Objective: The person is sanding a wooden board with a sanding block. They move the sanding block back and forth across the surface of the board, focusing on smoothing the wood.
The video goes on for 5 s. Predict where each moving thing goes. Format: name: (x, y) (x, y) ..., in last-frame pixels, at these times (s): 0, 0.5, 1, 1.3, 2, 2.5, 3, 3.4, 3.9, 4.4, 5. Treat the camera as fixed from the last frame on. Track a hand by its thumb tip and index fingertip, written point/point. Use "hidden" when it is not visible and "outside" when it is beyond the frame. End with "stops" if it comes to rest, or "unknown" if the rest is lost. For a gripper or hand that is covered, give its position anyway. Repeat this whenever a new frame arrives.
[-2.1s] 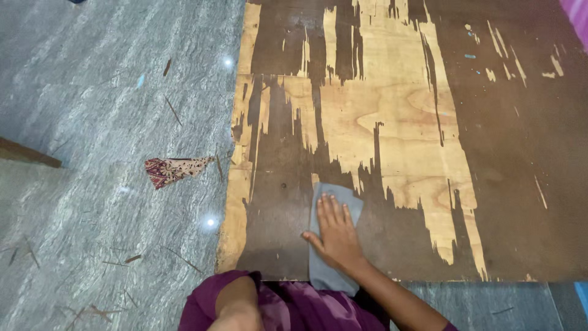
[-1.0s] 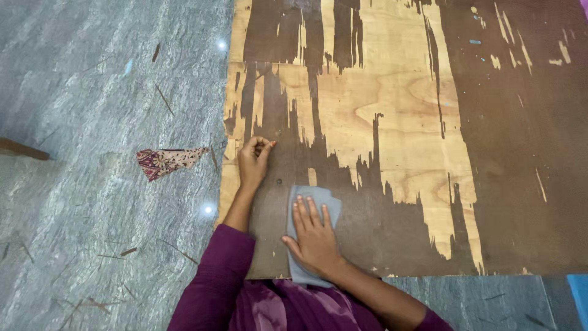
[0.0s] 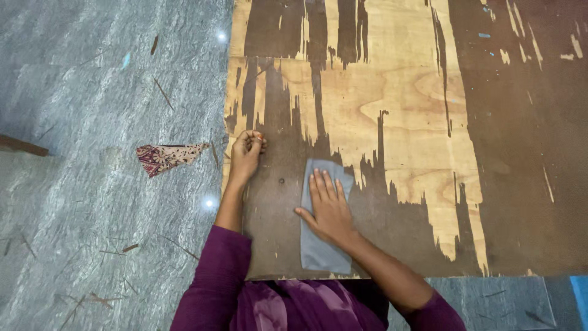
folded gray sanding sheet: (326, 217) (284, 217) (310, 177) (278, 198) (330, 236) (360, 227) (382, 238) (377, 233) (360, 224) (284, 206) (311, 181)
left hand: (260, 138)/(261, 136) (259, 137)/(260, 136) (246, 132)/(251, 129) (254, 131)/(253, 134) (262, 132)/(267, 127) (270, 132)/(272, 131) (273, 130)/(274, 131) (274, 131)/(269, 138) (279, 139)/(270, 145) (258, 129)/(265, 133) (245, 127)/(260, 132)
right hand: (296, 208)/(313, 175) (255, 219)/(261, 180) (281, 167)/(299, 136) (246, 201)/(253, 166) (296, 239)/(313, 201) (332, 220)/(353, 189) (352, 230)/(380, 203) (351, 234)/(370, 202) (330, 220)/(342, 185) (257, 209)/(259, 174) (281, 176)/(295, 143)

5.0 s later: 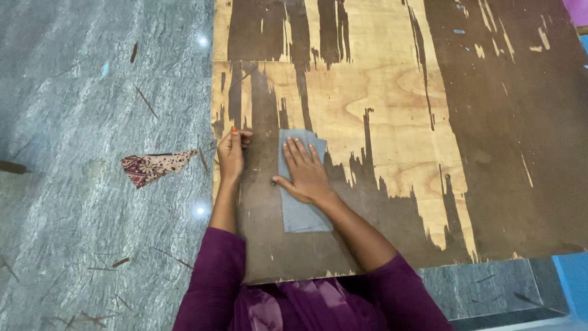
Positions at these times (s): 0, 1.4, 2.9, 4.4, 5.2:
folded gray sanding sheet: (304, 181) (278, 220) (275, 176) (276, 200) (298, 159)
left hand: (234, 130)/(249, 135) (219, 133)/(236, 135) (270, 186)/(263, 159) (275, 211)/(266, 183) (295, 170)/(288, 144)
right hand: (273, 178)/(286, 144) (250, 227)/(249, 189) (271, 189)/(271, 160) (277, 216)/(277, 183) (297, 166)/(304, 139)

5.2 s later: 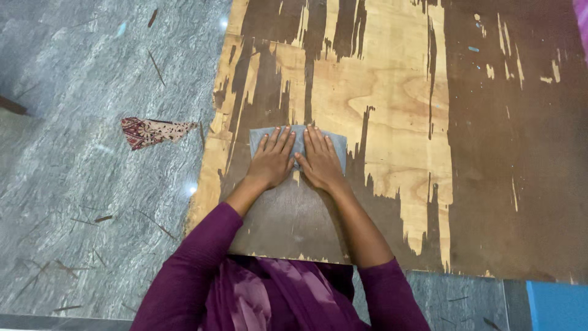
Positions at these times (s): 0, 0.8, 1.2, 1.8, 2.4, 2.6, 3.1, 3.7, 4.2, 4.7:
folded gray sanding sheet: (299, 150) (261, 177) (255, 164) (260, 203) (256, 168) (262, 196) (262, 160) (278, 209) (290, 159) (288, 199)
left hand: (294, 160)/(291, 134) (261, 189)/(249, 160) (257, 179)/(243, 153) (262, 223)/(250, 191) (261, 190)/(247, 162) (263, 220)/(252, 188) (262, 178)/(254, 149) (278, 230)/(271, 195) (282, 164)/(281, 144) (279, 210)/(278, 186)
right hand: (297, 156)/(308, 132) (256, 191)/(262, 159) (252, 174)/(258, 143) (257, 220)/(259, 186) (252, 174)/(258, 144) (258, 210)/(265, 176) (252, 170)/(264, 140) (274, 223)/(282, 190) (289, 163)/(297, 138) (287, 210)/(292, 181)

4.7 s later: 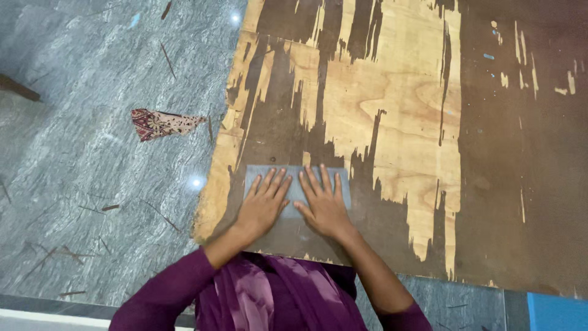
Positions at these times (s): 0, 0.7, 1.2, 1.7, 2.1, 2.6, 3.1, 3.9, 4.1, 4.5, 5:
folded gray sanding sheet: (297, 190) (269, 140) (276, 209) (284, 159) (257, 201) (270, 196) (291, 214) (322, 200) (303, 214) (271, 151) (320, 200)
left hand: (288, 202)/(288, 177) (259, 199)/(252, 175) (235, 188)/(229, 163) (234, 190)/(231, 165) (235, 193)/(232, 166) (243, 196)/(238, 171) (245, 198)/(238, 170) (259, 202)/(241, 170) (260, 204)/(239, 171) (259, 204)/(236, 170) (221, 191)/(218, 160)
right hand: (295, 202)/(302, 173) (263, 143)/(264, 116) (276, 222)/(269, 194) (269, 151)/(298, 130) (241, 212)/(240, 177) (248, 194)/(261, 160) (270, 210)/(284, 179) (303, 189)/(324, 164) (282, 209)/(299, 179) (250, 144)/(260, 117) (297, 195)/(310, 165)

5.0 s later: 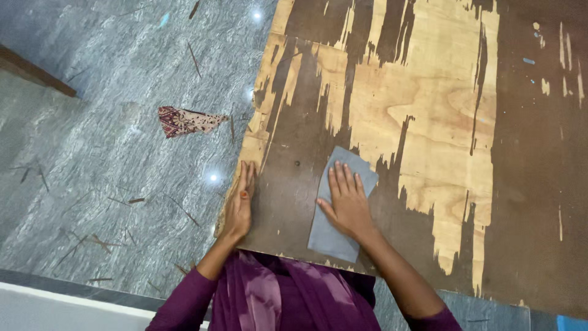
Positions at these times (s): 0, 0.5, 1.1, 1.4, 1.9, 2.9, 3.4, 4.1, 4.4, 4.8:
folded gray sanding sheet: (342, 204) (307, 160) (302, 226) (349, 226) (312, 183) (339, 177) (323, 225) (361, 208) (373, 235) (384, 173)
left hand: (245, 192)/(241, 161) (235, 199)/(236, 161) (280, 206)/(260, 170) (302, 222)/(283, 183) (300, 218)/(279, 180) (301, 218)/(281, 179) (302, 220)/(282, 180) (304, 219)/(281, 179) (305, 219)/(285, 180) (306, 218)/(286, 180)
right hand: (318, 198)/(332, 167) (282, 159)/(291, 127) (282, 239)/(280, 202) (319, 225)/(331, 191) (291, 176)/(302, 147) (320, 167)/(336, 141) (299, 233)/(307, 199) (341, 196)/(362, 171) (355, 224)/(381, 202) (369, 159)/(394, 141)

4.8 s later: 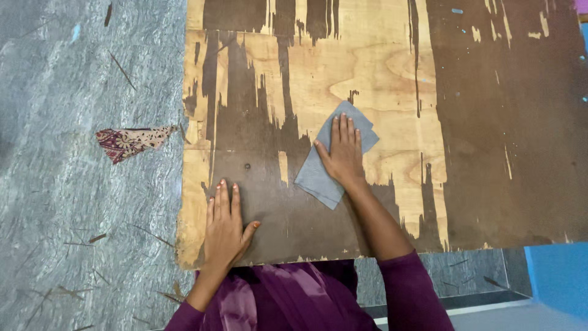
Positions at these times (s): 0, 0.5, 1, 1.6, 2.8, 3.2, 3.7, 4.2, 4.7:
folded gray sanding sheet: (335, 154) (322, 220) (244, 174) (289, 162) (287, 228) (265, 191) (265, 196) (247, 189) (314, 207)
left hand: (261, 219)/(233, 185) (264, 224)/(236, 187) (257, 224)/(227, 187) (237, 230)/(208, 192) (245, 238)/(213, 196) (253, 237)/(221, 198) (253, 237)/(221, 197) (240, 240)/(217, 198) (263, 231)/(238, 190)
right hand: (317, 144)/(339, 120) (298, 221)/(318, 191) (222, 174)/(224, 141) (267, 158)/(276, 126) (269, 245)/(262, 210) (240, 194)/(243, 159) (242, 198)/(246, 164) (224, 190)/(229, 156) (287, 200)/(306, 168)

